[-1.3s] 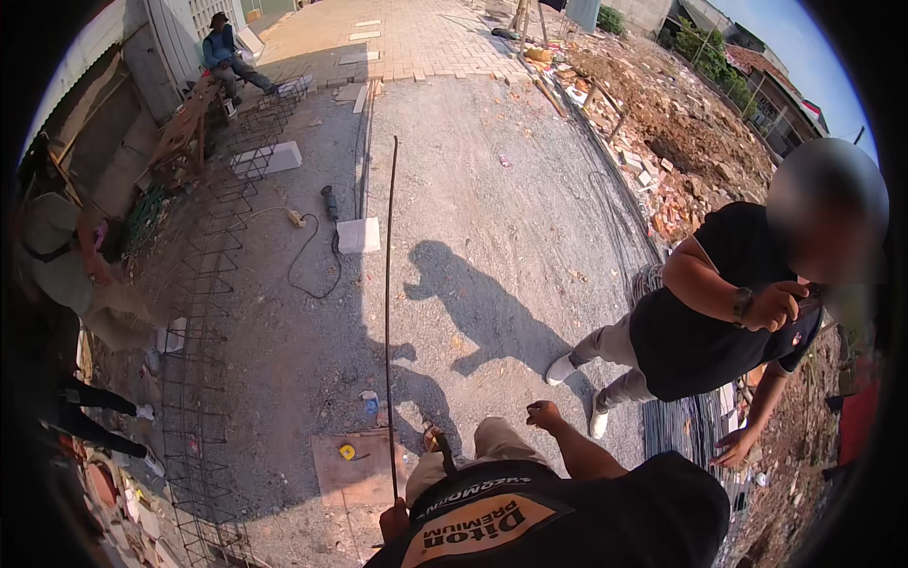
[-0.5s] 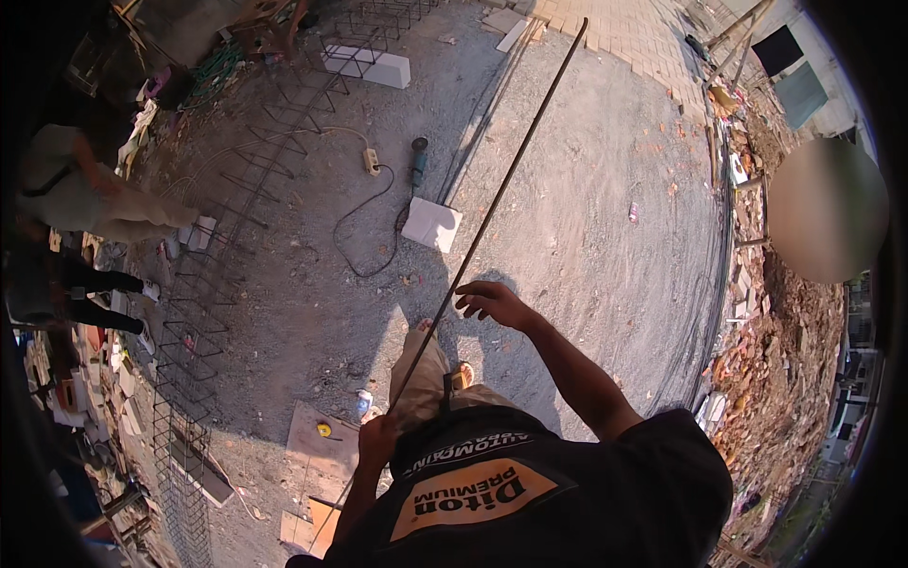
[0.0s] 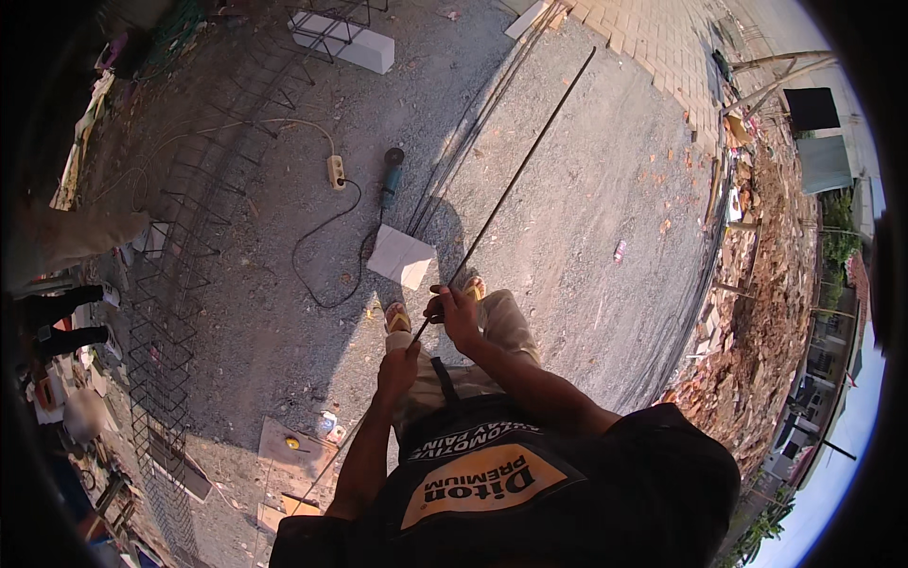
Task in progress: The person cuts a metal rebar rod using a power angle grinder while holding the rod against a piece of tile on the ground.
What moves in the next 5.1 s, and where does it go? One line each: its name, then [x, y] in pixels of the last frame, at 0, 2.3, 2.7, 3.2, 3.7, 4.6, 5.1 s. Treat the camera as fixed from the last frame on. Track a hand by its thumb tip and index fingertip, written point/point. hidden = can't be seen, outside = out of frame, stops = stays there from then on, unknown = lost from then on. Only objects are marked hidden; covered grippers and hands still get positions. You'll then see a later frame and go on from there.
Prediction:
long steel rebar rod: [423, 327] [461, 150] [473, 135] [469, 139] [436, 192] [388, 284] [388, 284]
left hand: [416, 341]/[409, 364] [453, 169]/[450, 176] [473, 142]/[469, 148] [474, 137]/[472, 142] [458, 163]/[455, 165] [448, 224]/[434, 224] [427, 270]/[422, 272]
right hand: [443, 290]/[429, 293] [504, 83]/[500, 85] [510, 80]/[505, 84] [509, 75]/[506, 78] [503, 88]/[504, 85] [412, 161]/[411, 158] [385, 187]/[389, 193]

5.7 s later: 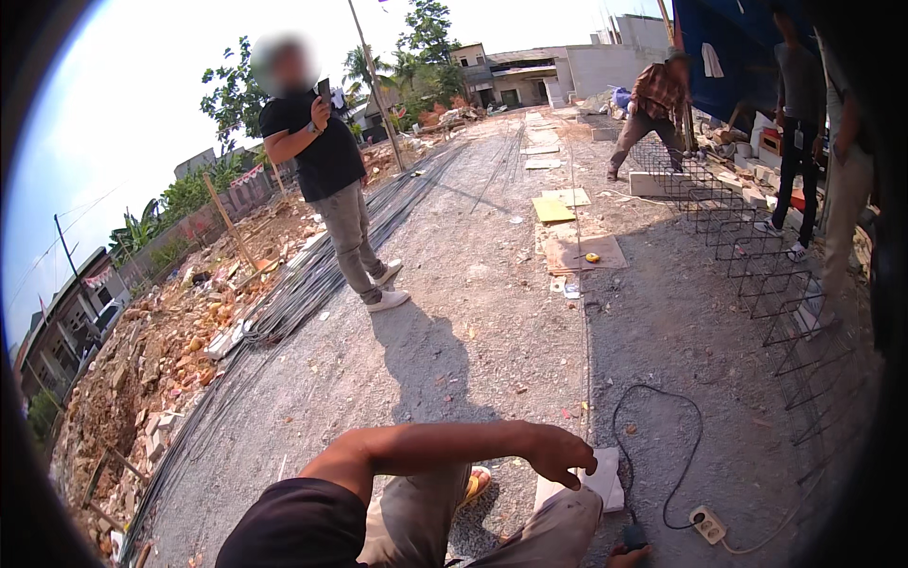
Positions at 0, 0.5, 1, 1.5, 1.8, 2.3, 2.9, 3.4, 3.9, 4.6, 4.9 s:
long steel rebar rod: [589, 412] [589, 412] [589, 412] [589, 412] [589, 412] [589, 412] [589, 412] [589, 412] [589, 412] [582, 439] [581, 441]
teal corded angle grinder: [634, 540] [636, 546] outside [682, 527] [601, 506] [560, 478] [553, 527] [530, 530] [519, 529] [540, 532] [541, 532]
left hand: [575, 488]/[589, 472] [576, 470]/[587, 458] [579, 460]/[592, 448] [613, 526]/[660, 499] [544, 495]/[576, 517] [498, 457]/[505, 494] [518, 479]/[534, 494] [495, 480]/[524, 498] [484, 489]/[500, 504] [582, 427]/[583, 424] [582, 426]/[583, 424]
right hand: [657, 541]/[639, 543] [654, 546]/[641, 544] outside/[660, 561] [683, 562]/[709, 532] [594, 544]/[624, 541] [570, 507]/[583, 518] [558, 521]/[567, 524] [532, 533]/[545, 530] [519, 533]/[524, 540] [529, 528]/[535, 541] [531, 528]/[539, 541]

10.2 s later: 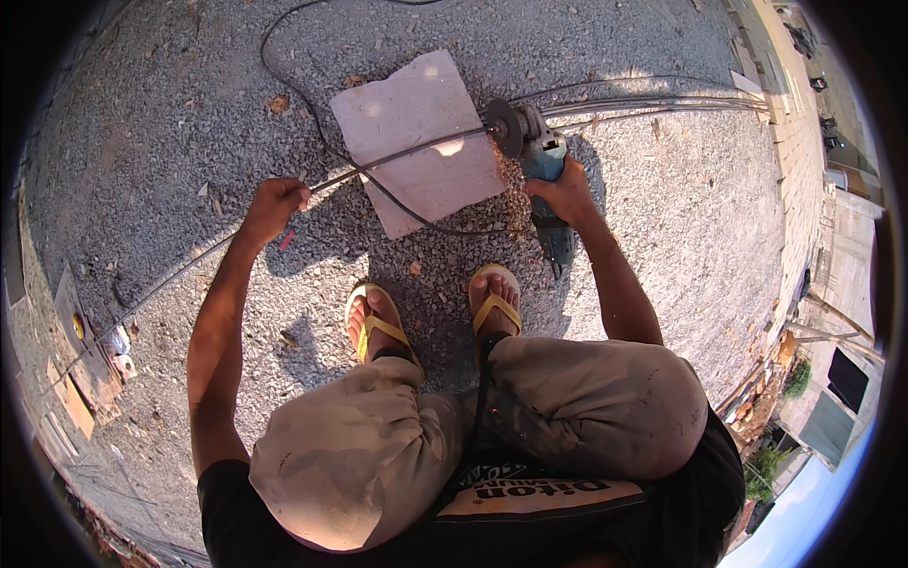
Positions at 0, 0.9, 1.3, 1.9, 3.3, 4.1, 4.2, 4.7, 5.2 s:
long steel rebar rod: [362, 169] [362, 172] [363, 171] [363, 171] [339, 176] [332, 186] [332, 186] [372, 178] [337, 202]
teal corded angle grinder: [543, 165] [545, 164] [546, 166] [547, 167] [599, 216] [654, 228] [653, 231] [641, 195] [639, 227]
left hand: [305, 194]/[305, 205] [308, 198]/[300, 205] [309, 195]/[297, 201] [310, 193]/[299, 198] [222, 238]/[221, 239] [194, 271]/[188, 257] [175, 270]/[173, 268] [355, 171]/[341, 144] [207, 263]/[200, 274]
right hand: [529, 186]/[544, 167] [527, 186]/[545, 170] [529, 185]/[544, 170] [528, 188]/[539, 169] [595, 224]/[586, 208] [656, 232]/[643, 197] [652, 235]/[641, 205] [639, 202]/[629, 171] [633, 241]/[628, 211]

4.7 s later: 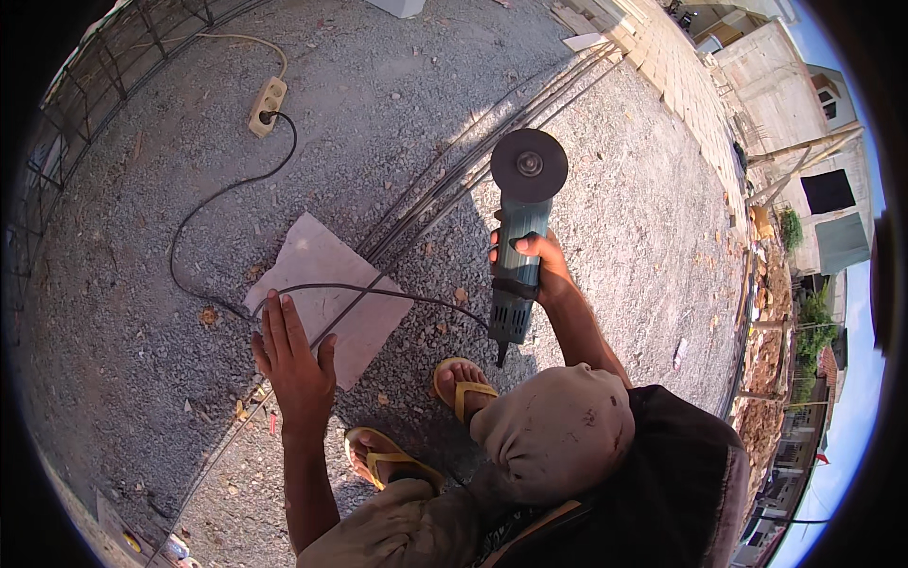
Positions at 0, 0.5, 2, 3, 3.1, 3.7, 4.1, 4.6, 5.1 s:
long steel rebar rod: [305, 352] [297, 371] [280, 338] [301, 336] [301, 336] [301, 336] [283, 359] stops
teal corded angle grinder: [521, 239] [536, 265] [543, 264] [508, 265] [510, 266] [539, 272] [453, 269] [442, 271] [441, 269]
left hand: [290, 353]/[268, 337] [220, 463]/[219, 472] [242, 387]/[245, 383] [309, 350]/[289, 327] [319, 345]/[301, 317] [279, 369]/[276, 365] [250, 400]/[239, 388] [255, 406]/[252, 401] [252, 405]/[253, 403]
right hand: [519, 249]/[502, 222] [536, 282]/[521, 257] [542, 275]/[528, 253] [513, 283]/[499, 263] [512, 285]/[497, 264] [537, 287]/[524, 265] [450, 289]/[453, 264] [437, 290]/[447, 264] [434, 288]/[442, 265]

